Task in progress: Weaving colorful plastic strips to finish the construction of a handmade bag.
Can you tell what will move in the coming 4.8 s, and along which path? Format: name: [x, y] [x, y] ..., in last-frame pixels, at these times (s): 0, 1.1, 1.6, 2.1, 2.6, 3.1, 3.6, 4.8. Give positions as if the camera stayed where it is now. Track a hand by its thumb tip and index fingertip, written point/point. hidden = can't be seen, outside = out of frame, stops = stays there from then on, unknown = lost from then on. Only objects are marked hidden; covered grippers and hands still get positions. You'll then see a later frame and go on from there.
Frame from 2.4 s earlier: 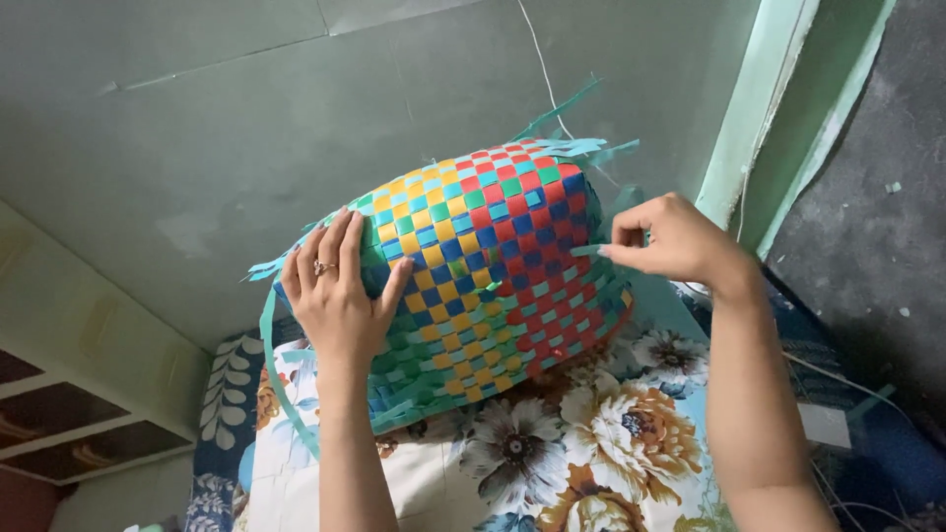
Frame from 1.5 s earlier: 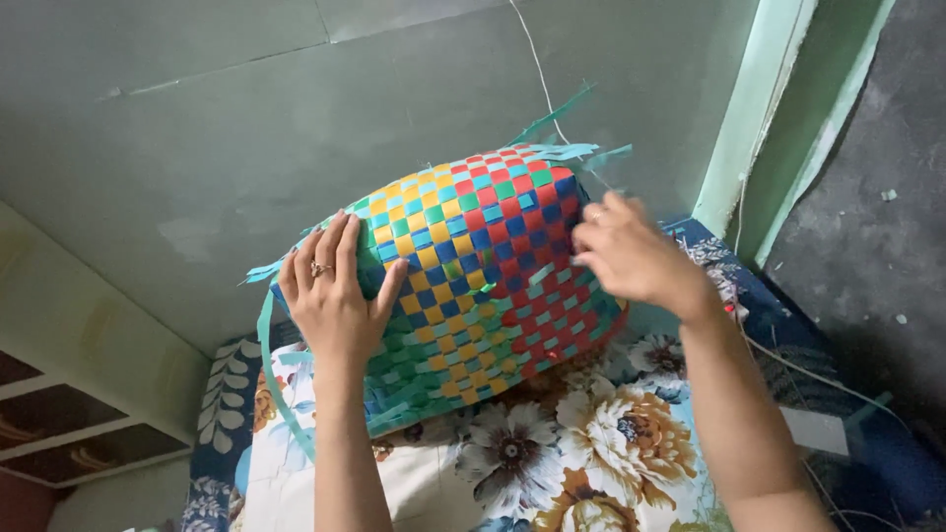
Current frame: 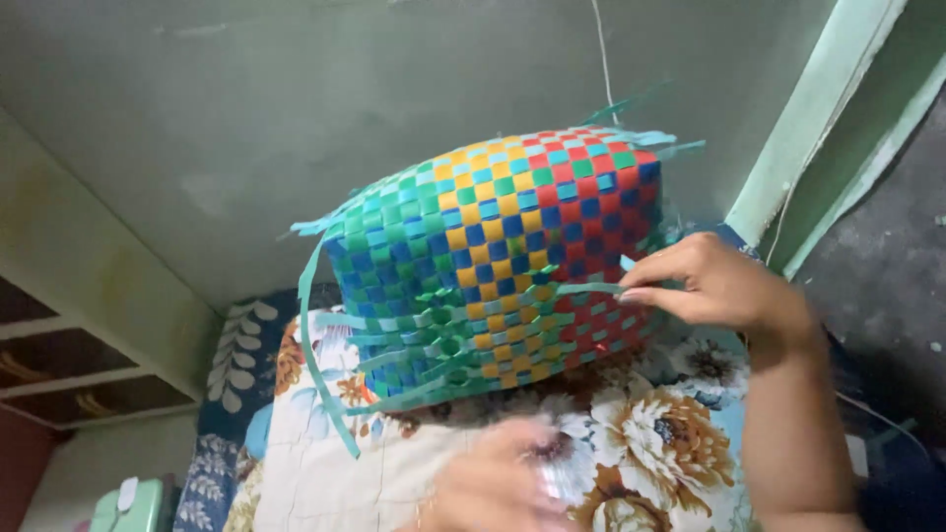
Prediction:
left hand: [512, 405]/[507, 436] [440, 511]/[490, 498] outside/[445, 520] outside/[422, 510] [390, 522]/[414, 495] [389, 518]/[414, 497] [376, 506]/[405, 497] outside/[418, 526]
right hand: [624, 303]/[623, 298] [630, 317]/[627, 310] [631, 320]/[629, 309] [633, 319]/[629, 311] [629, 322]/[626, 312] stops

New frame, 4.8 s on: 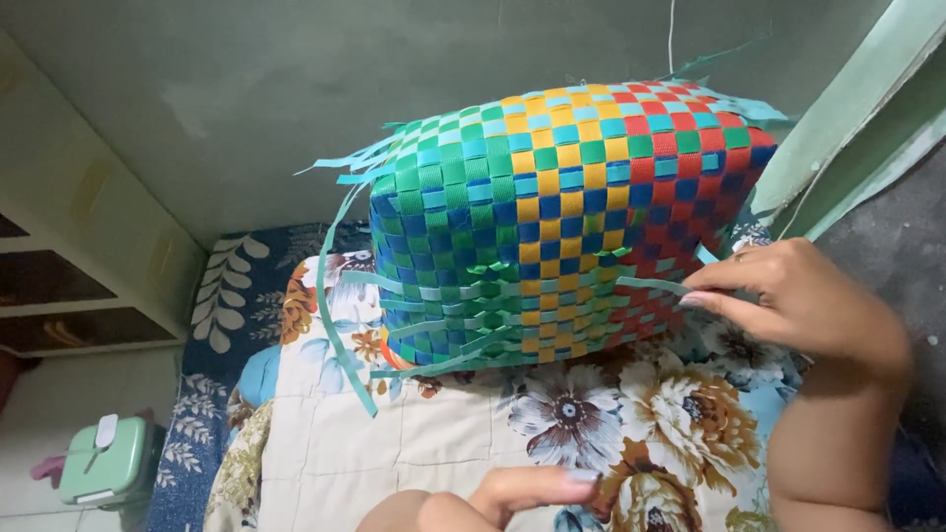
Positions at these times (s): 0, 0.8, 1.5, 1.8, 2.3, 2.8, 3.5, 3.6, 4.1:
long turquoise plastic strip: [661, 285] [663, 286] [681, 239] [675, 243] [651, 247] [675, 255] [622, 263] [622, 269] [571, 289]
left hand: outside outside/[532, 524] [519, 181]/[475, 128] [518, 179]/[471, 130] [524, 177]/[474, 136] stops
right hand: [692, 307]/[683, 295] [695, 305]/[685, 297] [695, 249]/[720, 273] [684, 246]/[714, 275] [649, 247]/[679, 263] [683, 273]/[701, 273] [632, 259]/[645, 257] [635, 252]/[646, 262] [584, 287]/[597, 281]

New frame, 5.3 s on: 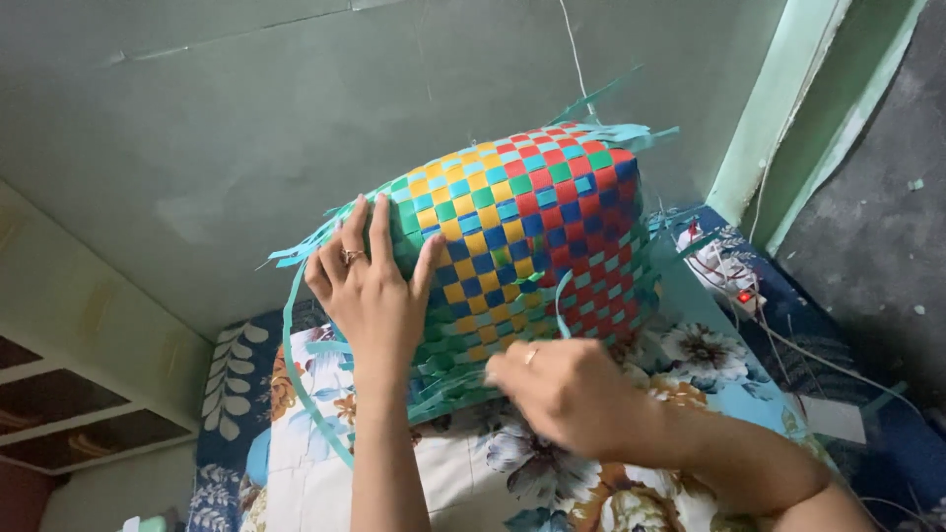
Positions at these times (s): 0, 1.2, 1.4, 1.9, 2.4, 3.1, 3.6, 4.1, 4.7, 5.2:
long turquoise plastic strip: [562, 310] [535, 297] [550, 283] [558, 282] [573, 280] [540, 282] [521, 291] [559, 278] [492, 307] [520, 310]
right hand: [511, 373]/[510, 388] [568, 295]/[559, 298] [580, 285]/[579, 299] [586, 279]/[593, 297] [594, 277]/[615, 303] [549, 283]/[571, 291] [551, 285]/[567, 288] [556, 284]/[568, 265] [501, 319]/[504, 309] [454, 405]/[450, 414]

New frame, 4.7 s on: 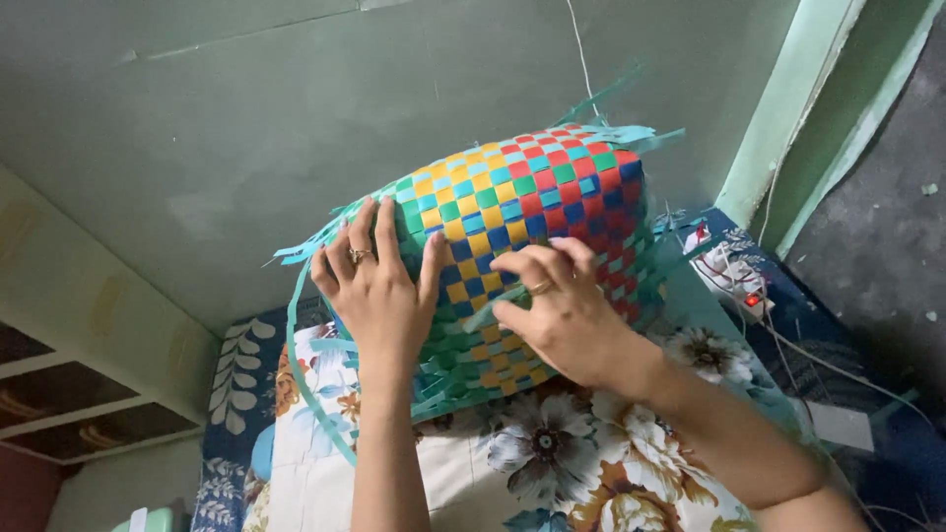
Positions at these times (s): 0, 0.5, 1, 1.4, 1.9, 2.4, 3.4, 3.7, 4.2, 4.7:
long turquoise plastic strip: [495, 306] [522, 309] [541, 296] [521, 290] [538, 288] [539, 290] [544, 281] [536, 283] [540, 282] [544, 280]
left hand: [440, 235]/[388, 203] [448, 240]/[389, 202] [446, 241]/[385, 202] [449, 240]/[387, 201] [448, 241]/[386, 202] [451, 241]/[387, 201] [505, 320]/[455, 204] [509, 309]/[452, 219] [509, 312]/[454, 227] [517, 313]/[452, 227]
right hand: [504, 318]/[507, 308] [455, 402]/[451, 411] [543, 310]/[567, 310] [533, 293]/[556, 300] [547, 290]/[564, 299] [544, 290]/[558, 308] [549, 285]/[556, 297] [542, 286]/[552, 301] [542, 281]/[551, 292] [550, 284]/[559, 293]

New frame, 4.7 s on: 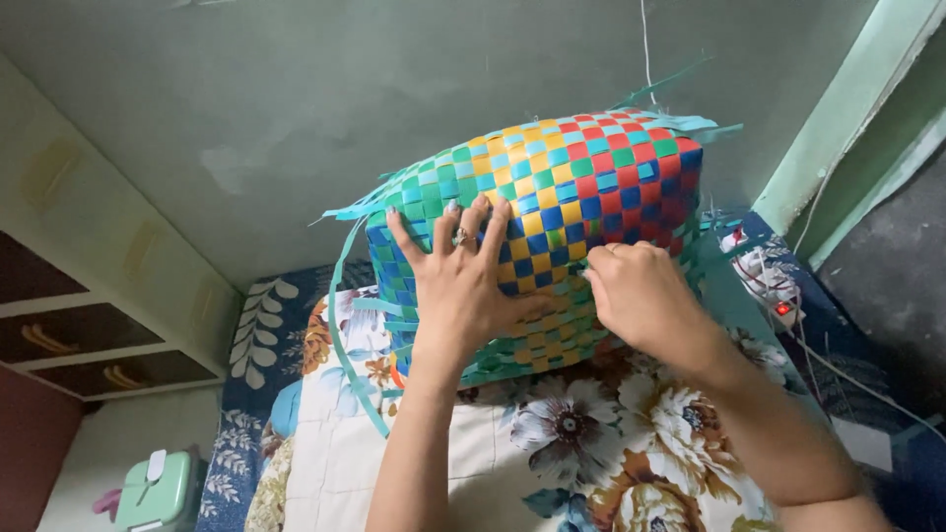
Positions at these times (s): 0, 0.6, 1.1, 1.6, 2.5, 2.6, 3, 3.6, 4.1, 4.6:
multicolored woven plastic bag: [531, 247] [531, 246] [531, 245] [531, 245] [531, 250] [532, 252] [539, 253] [535, 256] [542, 259] [546, 260]
long turquoise plastic strip: [584, 269] hidden hidden hidden [588, 274] [577, 271] [611, 286] [510, 294] [470, 305] [444, 319]
left hand: [560, 298]/[504, 204] [560, 300]/[502, 204] [563, 295]/[503, 203] [560, 294]/[501, 203] [560, 299]/[502, 201] [557, 295]/[500, 202] [545, 297]/[510, 251] [456, 325]/[436, 346] [376, 333]/[369, 362] [314, 364]/[324, 381]
right hand: [590, 274]/[599, 283] [594, 273]/[584, 283] [586, 265]/[601, 284] [580, 268]/[590, 274] [585, 284]/[601, 285] [572, 276]/[587, 277] [573, 175]/[606, 128] [583, 185]/[607, 137] stops

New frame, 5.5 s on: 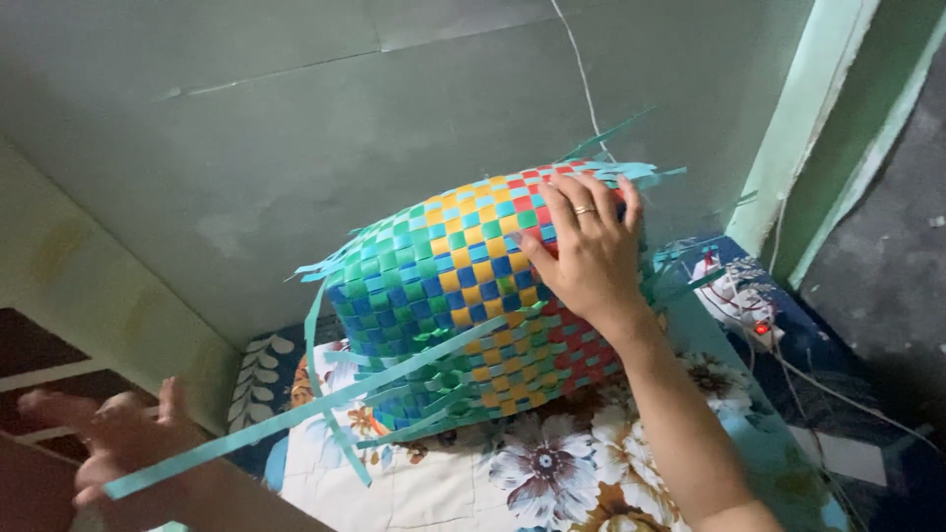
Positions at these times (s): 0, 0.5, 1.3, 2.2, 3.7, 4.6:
long turquoise plastic strip: [310, 409] [406, 417] [599, 401] [531, 322] [594, 305] [604, 327]
left hand: [102, 495]/[144, 502] outside [421, 444]/[409, 363] [430, 259]/[384, 225] stops
right hand: [519, 231]/[542, 190] [442, 474]/[407, 440] [546, 474]/[527, 413] [569, 326]/[593, 333] [502, 322]/[516, 337] [509, 315]/[524, 337]

